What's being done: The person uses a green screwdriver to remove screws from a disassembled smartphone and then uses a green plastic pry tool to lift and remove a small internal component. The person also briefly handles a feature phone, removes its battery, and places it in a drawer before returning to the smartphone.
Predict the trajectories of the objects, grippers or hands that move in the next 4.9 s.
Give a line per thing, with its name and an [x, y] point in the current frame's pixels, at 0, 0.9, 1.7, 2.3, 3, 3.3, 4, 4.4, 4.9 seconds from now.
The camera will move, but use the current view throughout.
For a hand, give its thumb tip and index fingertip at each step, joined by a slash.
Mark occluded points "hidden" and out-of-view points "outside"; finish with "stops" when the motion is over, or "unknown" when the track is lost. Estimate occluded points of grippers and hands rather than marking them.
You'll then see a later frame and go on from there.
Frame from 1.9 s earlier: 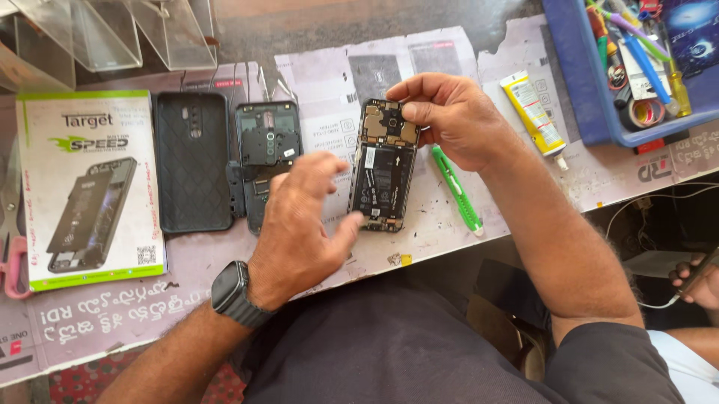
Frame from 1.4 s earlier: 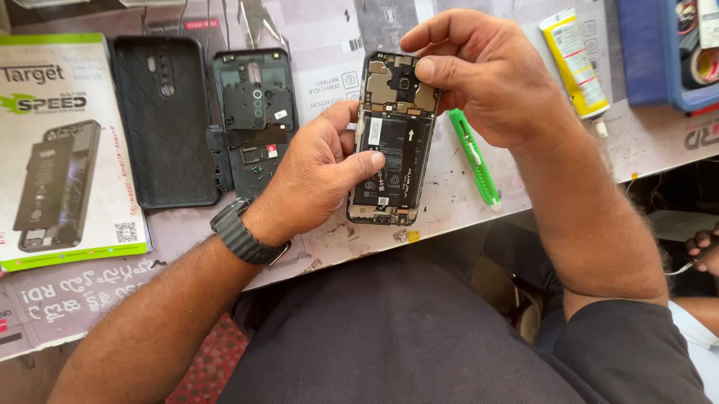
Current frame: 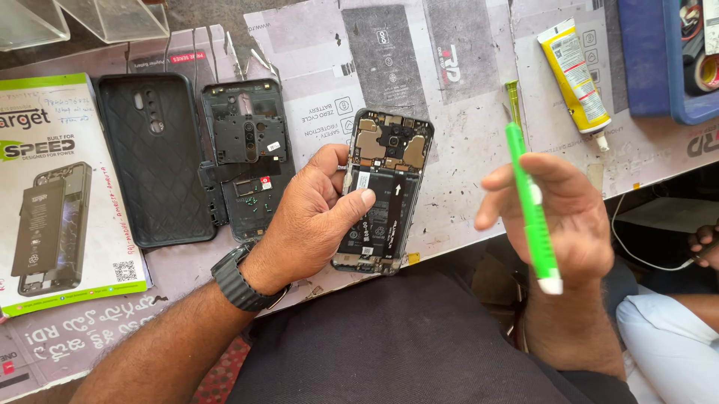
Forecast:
opened smartphone with exposed battery: [382, 192] [382, 205] [380, 205] [379, 205] [384, 211] [385, 212] [383, 208] stops
green utility knife: [532, 208] [511, 210] [466, 234] [465, 225] [485, 217] [479, 213] [503, 231] [503, 229] [520, 222]
left hand: [367, 194]/[375, 157] [374, 202]/[377, 170] [368, 196]/[374, 167] [368, 195]/[371, 168] [372, 204]/[379, 176] [373, 205]/[378, 178] [368, 209]/[376, 167] stops
right hand: [534, 222]/[528, 166] [472, 215]/[479, 189] [432, 225]/[450, 204] [436, 220]/[442, 194] [442, 217]/[452, 193] [442, 216]/[452, 192] [467, 222]/[481, 203] [467, 221]/[480, 202] [504, 221]/[502, 202]

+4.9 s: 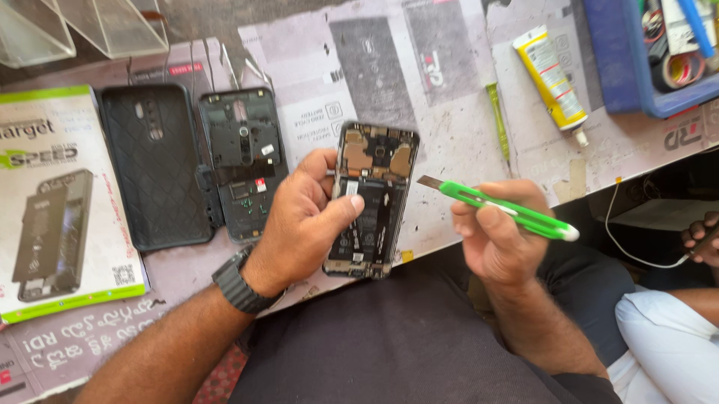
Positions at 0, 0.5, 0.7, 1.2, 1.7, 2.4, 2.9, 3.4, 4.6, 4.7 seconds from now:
opened smartphone with exposed battery: [371, 200] [356, 176] [356, 177] [362, 181] [379, 189] [380, 179] [374, 168] [371, 180] [373, 171] [373, 168]
green utility knife: [506, 210] [475, 294] [470, 298] [463, 300] [469, 229] [467, 221] [516, 244] [506, 224] [463, 194] [456, 182]
left hand: [357, 200]/[364, 163] [340, 186]/[341, 141] [340, 182]/[341, 140] [342, 191]/[345, 144] [343, 214]/[367, 149] [344, 208]/[368, 142] [343, 199]/[356, 130] [364, 209]/[359, 136] [364, 176]/[348, 98] [366, 169]/[348, 91]
right hand: [490, 210]/[488, 193] [440, 276]/[449, 274] [435, 283]/[439, 281] [430, 282]/[436, 273] [445, 231]/[448, 199] [462, 233]/[445, 199] [501, 255]/[502, 220] [495, 241]/[490, 198] [457, 187]/[447, 166] [456, 180]/[437, 157]

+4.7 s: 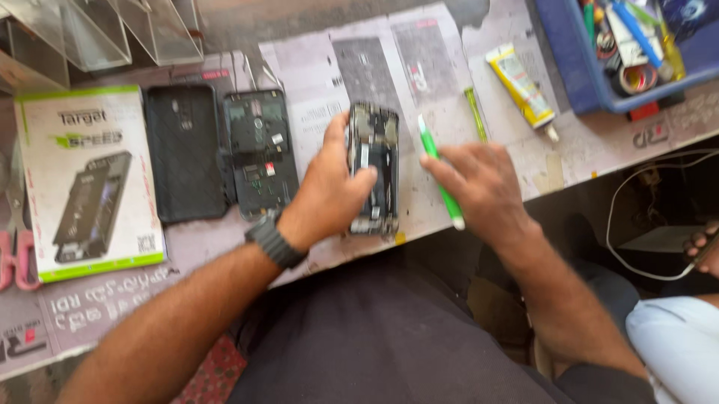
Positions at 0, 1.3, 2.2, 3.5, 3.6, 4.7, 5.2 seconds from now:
opened smartphone with exposed battery: [373, 168] [367, 205] stops
green utility knife: [442, 175] [439, 199] stops
wooden drawer: hidden [303, 288] [312, 287] [301, 375] [302, 373] [312, 363] [312, 363]
white feature phone: hidden hidden hidden [391, 272] [390, 273] [373, 346] [338, 343]
left hand: [367, 166]/[352, 105] [302, 327]/[300, 320] [307, 306]/[307, 292] [322, 398]/[319, 385] [322, 387]/[320, 375] [367, 369]/[360, 332] [334, 357]/[333, 323]
right hand: [442, 176]/[425, 155] [366, 312]/[351, 301] [390, 309]/[383, 295] [403, 267]/[383, 245] [405, 271]/[384, 245] [382, 346]/[375, 306] [364, 367]/[342, 325]

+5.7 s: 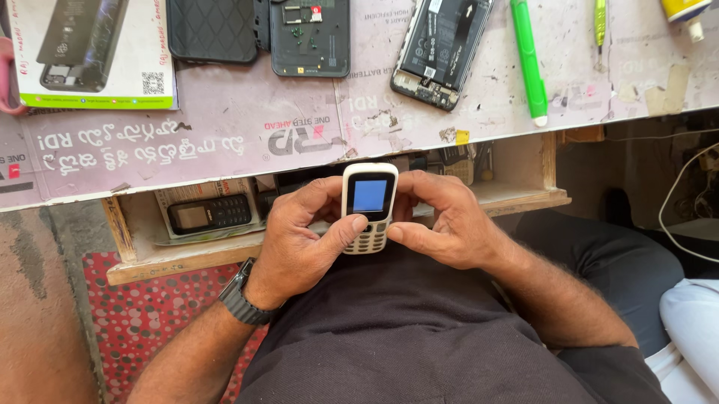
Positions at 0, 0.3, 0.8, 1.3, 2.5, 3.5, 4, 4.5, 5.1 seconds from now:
white feature phone: [367, 209] [387, 208] [406, 205] [417, 206] [421, 218] [411, 217] [369, 189] [348, 140] [370, 100]
white phone back cover: hidden [390, 198] [411, 201] hidden [430, 214] [413, 208] [363, 183] [323, 145] [275, 155]
left hand: [364, 219]/[365, 185] [373, 224]/[375, 195] [380, 205]/[398, 188] [409, 220]/[411, 189] [383, 211]/[398, 195] [399, 210]/[389, 193] [370, 181]/[342, 149] [321, 104]/[315, 93] [206, 66]/[207, 90]
right hand: [391, 233]/[380, 194] [418, 221]/[419, 180] [457, 200]/[463, 169] [436, 239]/[433, 184] [434, 223]/[385, 185] [426, 217]/[389, 185] [391, 212]/[363, 160] [365, 151]/[351, 98] [396, 91]/[359, 69]

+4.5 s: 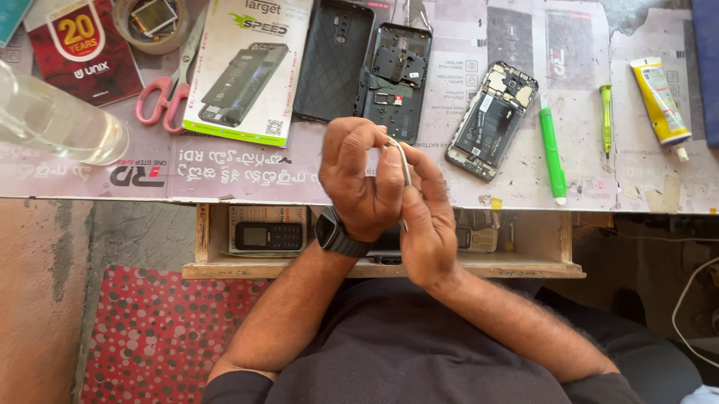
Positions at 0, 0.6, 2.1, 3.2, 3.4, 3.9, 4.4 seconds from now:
white feature phone: [401, 180] [418, 153] [392, 168] [292, 134] [229, 145] [219, 172] [274, 187]
white phone back cover: [391, 177] [345, 184] [303, 164] [303, 164] [303, 164] [279, 170] [293, 223]
red phone battery: hidden [415, 149] [385, 171] [393, 137] [383, 170] [340, 193] [404, 207]
left hand: [389, 150]/[385, 142] [304, 115]/[301, 131] [377, 145]/[390, 145] [253, 133]/[299, 123] [191, 146]/[231, 120] [187, 176]/[221, 149] [229, 175]/[286, 168]
right hand: [412, 191]/[405, 150] [440, 148]/[412, 130] [423, 126]/[402, 157] [409, 123]/[404, 105] [365, 157]/[367, 143] [329, 206]/[342, 180] [374, 209]/[392, 191]

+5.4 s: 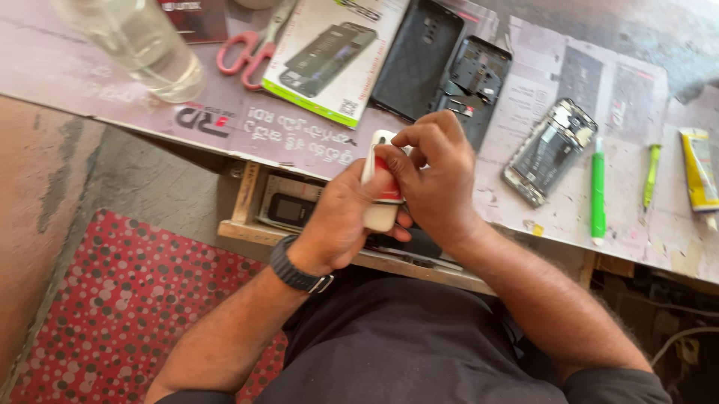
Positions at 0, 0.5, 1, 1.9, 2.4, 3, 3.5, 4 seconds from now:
white feature phone: [382, 185] [317, 189] [460, 236] [468, 234] [494, 264] [499, 206] [418, 199] [439, 195]
white phone back cover: [383, 181] [316, 184] [490, 219] [479, 228] [524, 247] [582, 206] [459, 205] [483, 201]
red phone battery: [386, 180] [319, 195] [471, 249] [470, 246] [477, 236] [490, 215] [410, 202] [429, 197]
left hand: [373, 165]/[396, 168] [314, 195]/[328, 171] [447, 265]/[449, 212] [367, 304]/[368, 255] [462, 273]/[472, 209] [477, 216]/[486, 181] [408, 190]/[417, 169] [427, 185]/[438, 178]
right hand: [383, 144]/[400, 138] [400, 217]/[395, 191] [472, 246]/[483, 219] [482, 246]/[479, 226] [506, 278]/[509, 251] unknown

